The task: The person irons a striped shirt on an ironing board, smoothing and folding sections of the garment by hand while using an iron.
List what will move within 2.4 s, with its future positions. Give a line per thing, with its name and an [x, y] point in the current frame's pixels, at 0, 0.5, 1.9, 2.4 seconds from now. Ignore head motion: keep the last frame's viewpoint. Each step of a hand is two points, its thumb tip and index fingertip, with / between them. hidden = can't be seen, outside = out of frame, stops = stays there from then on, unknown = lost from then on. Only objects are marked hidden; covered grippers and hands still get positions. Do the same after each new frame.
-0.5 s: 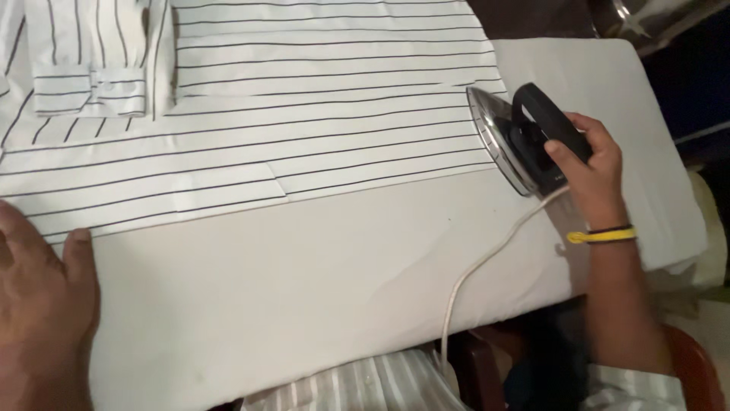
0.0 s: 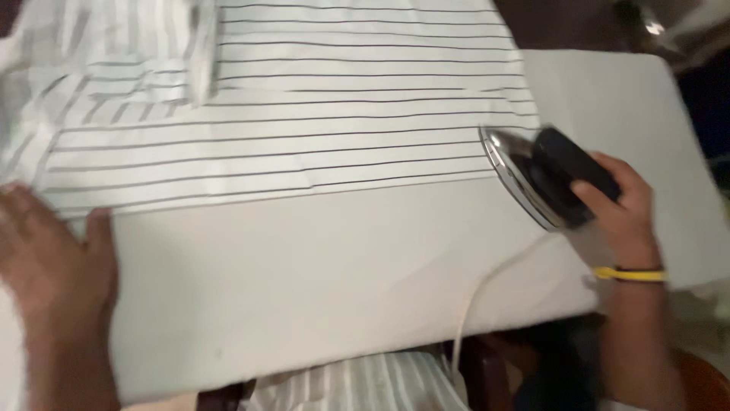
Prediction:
black and chrome clothes iron: [544, 179] [363, 127] [160, 281] [544, 256]
right hand: [573, 179]/[585, 155] [390, 134]/[390, 101] [191, 287]/[157, 243] [577, 263]/[583, 233]

